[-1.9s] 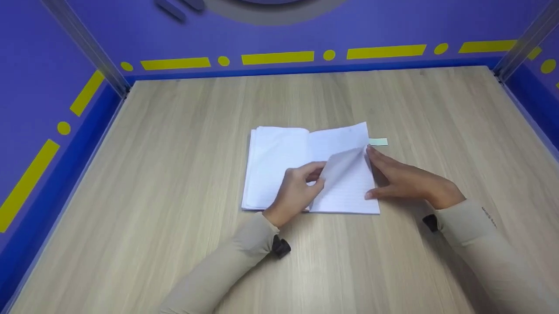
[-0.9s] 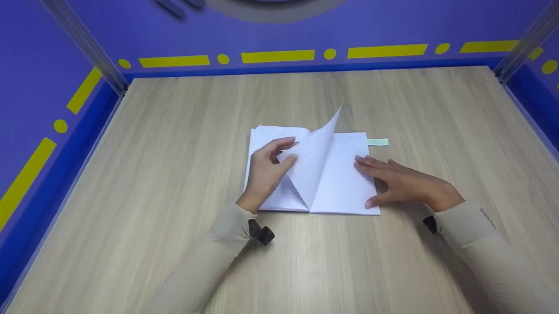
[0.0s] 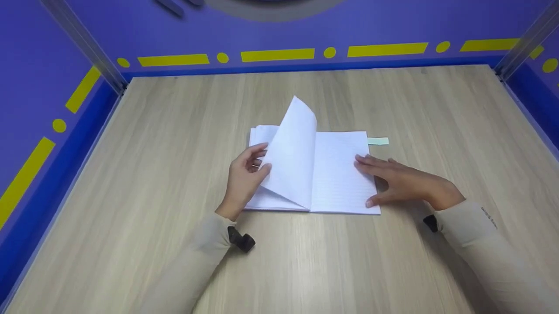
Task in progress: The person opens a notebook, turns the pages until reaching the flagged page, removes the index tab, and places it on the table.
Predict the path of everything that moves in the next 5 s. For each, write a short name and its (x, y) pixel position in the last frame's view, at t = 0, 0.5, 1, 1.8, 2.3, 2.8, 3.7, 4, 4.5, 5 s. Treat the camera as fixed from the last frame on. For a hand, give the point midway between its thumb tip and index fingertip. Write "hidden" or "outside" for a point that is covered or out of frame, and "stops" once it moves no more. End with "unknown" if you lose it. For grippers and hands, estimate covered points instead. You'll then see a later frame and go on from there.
left hand: (273, 158) (263, 161) (257, 170) (253, 176) (254, 176) (254, 177) (260, 170) (295, 180) (343, 198) (352, 203)

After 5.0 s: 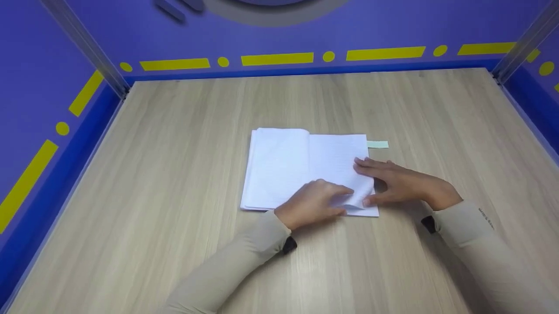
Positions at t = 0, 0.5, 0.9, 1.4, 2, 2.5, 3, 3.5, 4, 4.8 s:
left hand: (350, 205) (348, 201) (344, 196) (341, 192) (326, 180) (304, 159) (277, 160) (261, 172) (256, 177) (253, 183)

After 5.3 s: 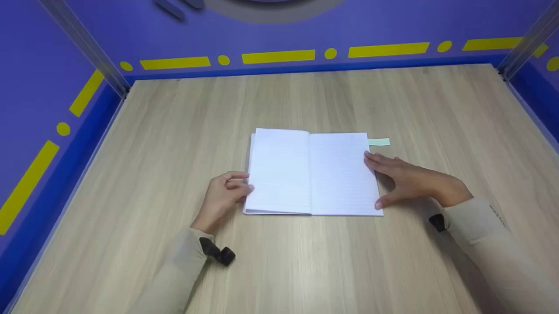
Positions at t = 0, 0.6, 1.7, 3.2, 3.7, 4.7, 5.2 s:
left hand: (254, 186) (254, 186) (251, 176) (350, 204) (349, 200) (333, 171) (318, 157)

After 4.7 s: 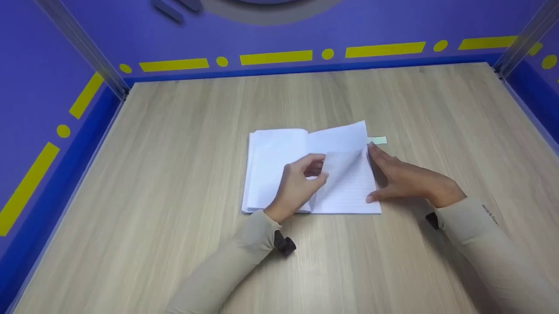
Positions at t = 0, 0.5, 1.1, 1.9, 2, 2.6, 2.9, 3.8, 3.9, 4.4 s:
left hand: (330, 170) (316, 155) (295, 155) (269, 168) (265, 170) (258, 178) (255, 184) (252, 188) stops

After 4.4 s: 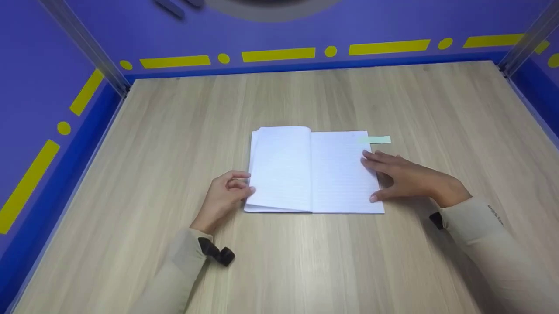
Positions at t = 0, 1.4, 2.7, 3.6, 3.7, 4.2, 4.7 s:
right hand: (369, 183) (377, 153) (374, 143) stops

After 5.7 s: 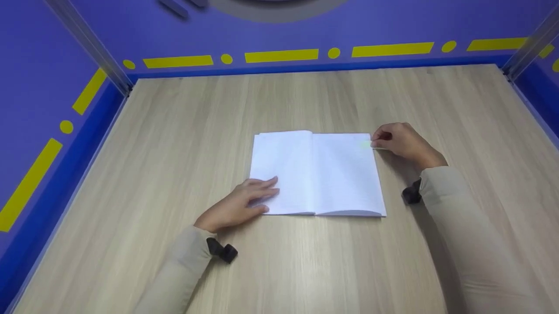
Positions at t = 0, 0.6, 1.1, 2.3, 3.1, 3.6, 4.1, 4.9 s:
pale green index tab: (370, 145) (371, 144) (371, 145) (383, 144) (397, 158) stops
right hand: (376, 147) (377, 147) (378, 148) (390, 147) (402, 159) (401, 161) (398, 160) (394, 159)

